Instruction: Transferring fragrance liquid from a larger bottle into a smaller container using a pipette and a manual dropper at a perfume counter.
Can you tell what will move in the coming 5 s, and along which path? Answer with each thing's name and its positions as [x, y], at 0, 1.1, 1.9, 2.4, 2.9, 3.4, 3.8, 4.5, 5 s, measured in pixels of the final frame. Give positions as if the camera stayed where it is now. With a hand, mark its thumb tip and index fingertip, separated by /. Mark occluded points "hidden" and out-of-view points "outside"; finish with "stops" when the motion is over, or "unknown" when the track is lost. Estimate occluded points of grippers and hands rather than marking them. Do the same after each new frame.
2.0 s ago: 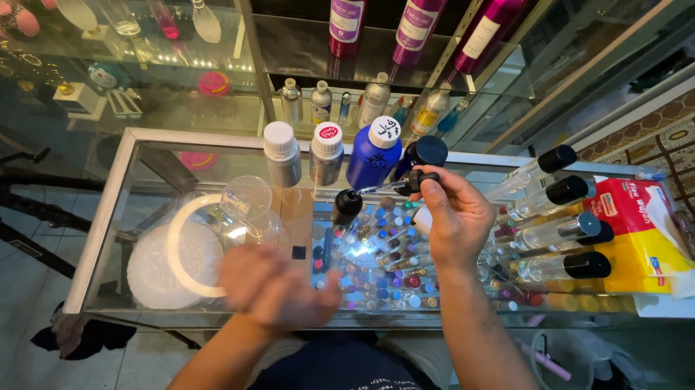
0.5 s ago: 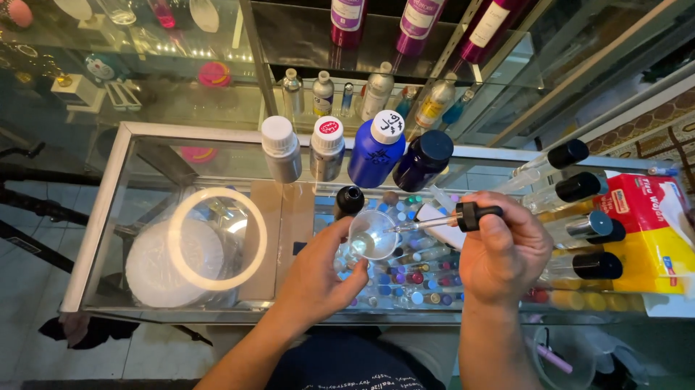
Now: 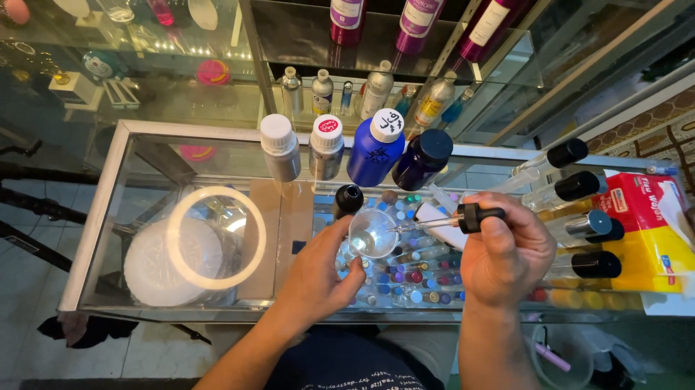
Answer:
clear plastic measuring cylinder: [367, 238] [373, 239] [377, 241] [378, 243] [379, 242] stops
glass dropper with black cap: [460, 220] [459, 226] [458, 230] [460, 231] [460, 230] [462, 231] stops
left hand: [360, 261]/[363, 221] [363, 264]/[366, 228] [365, 265]/[368, 234] [368, 267]/[372, 231] [369, 266]/[369, 233] [372, 267]/[370, 231] [369, 267]/[371, 233] stops
right hand: [490, 222]/[488, 204] [489, 228]/[492, 211] [489, 231]/[490, 218] [490, 233]/[491, 217] [489, 230]/[490, 219] [492, 232]/[495, 217] stops

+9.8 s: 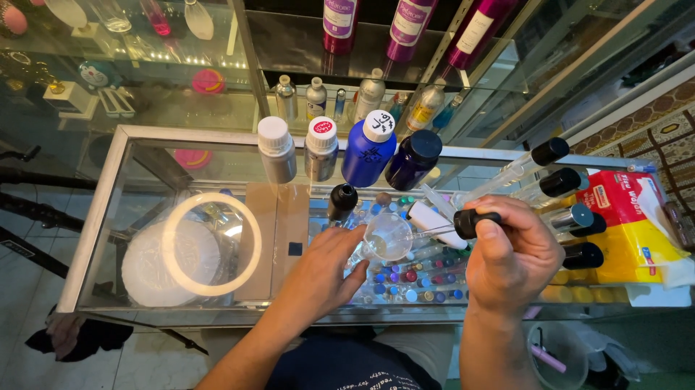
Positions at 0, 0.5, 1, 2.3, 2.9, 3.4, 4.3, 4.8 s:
glass dropper with black cap: [457, 225] [457, 225] [460, 225] [458, 226] [449, 222] [431, 217] [428, 218] [438, 193]
right hand: [485, 224]/[485, 212] [485, 222]/[485, 212] [489, 224]/[489, 213] [487, 222]/[488, 214] [477, 219]/[476, 206] [455, 211]/[458, 201] [448, 211]/[449, 201] [458, 192]/[457, 179]

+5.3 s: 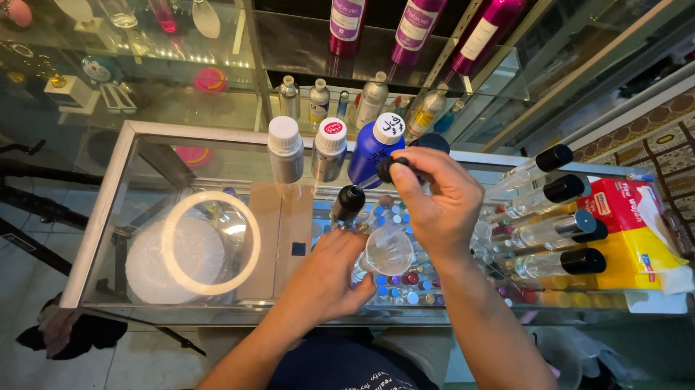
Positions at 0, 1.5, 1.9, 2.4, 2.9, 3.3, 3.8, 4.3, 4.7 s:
clear plastic measuring cylinder: [381, 253] [383, 249] [383, 249] [382, 248] [383, 248] [374, 250] [285, 224] [269, 217] [274, 216]
glass dropper with black cap: [386, 171] [453, 180] [455, 220] [459, 226] [455, 222] [432, 171] [374, 175] [351, 193] [353, 201]
left hand: [370, 274]/[373, 250] [376, 271]/[371, 244] [376, 268]/[372, 243] [376, 268]/[372, 243] [375, 267]/[373, 240] [366, 270]/[363, 242] [293, 247]/[281, 228] [283, 238]/[249, 204] [368, 269]/[346, 228]
right hand: [398, 164]/[398, 156] [477, 179]/[475, 166] [484, 220]/[486, 205] [486, 225]/[487, 212] [485, 218]/[483, 203] [454, 168]/[450, 156] [381, 171]/[384, 159] [357, 190]/[345, 177] [360, 207]/[353, 187]

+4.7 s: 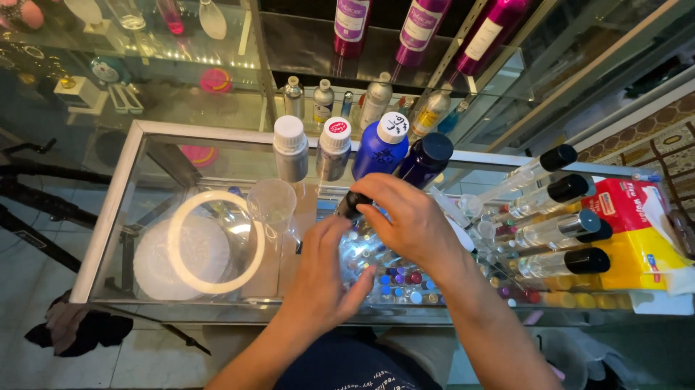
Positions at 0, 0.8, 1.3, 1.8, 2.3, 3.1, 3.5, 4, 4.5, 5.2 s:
glass dropper with black cap: [355, 200] [371, 227] [377, 227] [373, 233] [373, 235] [376, 237] [384, 243] [492, 177] [468, 158] [470, 154]
small black bottle: [346, 210] [362, 234] [364, 236] [362, 242] [363, 243] [364, 245] [369, 243] [472, 173] [454, 169] [454, 168]
left hand: [370, 267]/[347, 227] [376, 242]/[364, 214] [370, 249]/[367, 210] [372, 246]/[369, 218] [370, 247]/[373, 220] [363, 246]/[373, 221] [378, 255]/[374, 226] [392, 265]/[375, 221] stops
right hand: [361, 207]/[354, 187] [379, 236]/[367, 217] [377, 246]/[372, 205] [381, 244]/[368, 215] [380, 248]/[365, 216] [373, 246]/[373, 226] [381, 255]/[380, 237] [485, 190]/[495, 166] [462, 165]/[470, 149] [462, 165]/[472, 133]

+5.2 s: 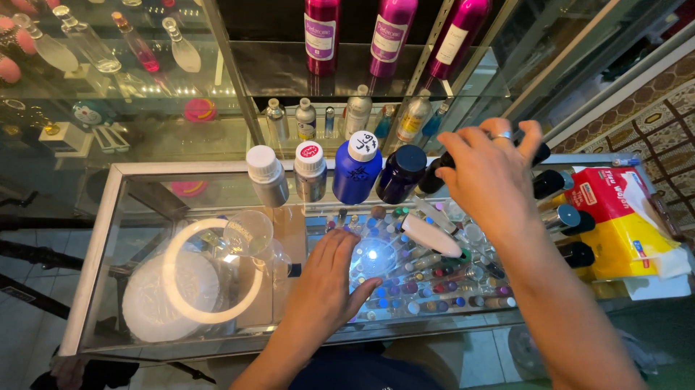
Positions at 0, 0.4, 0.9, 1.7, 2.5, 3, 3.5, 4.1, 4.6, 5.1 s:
clear plastic measuring cylinder: [256, 246] [256, 246] [256, 247] [352, 229] [340, 241] [341, 235] stops
white handheld mixer: [431, 236] [418, 230] [415, 232] [500, 152] [450, 150] [445, 156] [432, 162] [417, 168] [412, 173] [408, 175]
left hand: [381, 281]/[359, 240] [380, 285]/[365, 259] [271, 264]/[216, 236] [348, 260]/[369, 231] [341, 239]/[366, 235] [341, 232]/[365, 231] [343, 230]/[370, 234] stops
right hand: [440, 173]/[446, 141] [416, 245]/[421, 220] [414, 247]/[413, 215] [515, 151]/[533, 89] [444, 167]/[478, 115] [439, 173]/[494, 104] [426, 179]/[457, 130] [412, 186]/[447, 128] [408, 192]/[434, 141] [403, 194]/[428, 145]

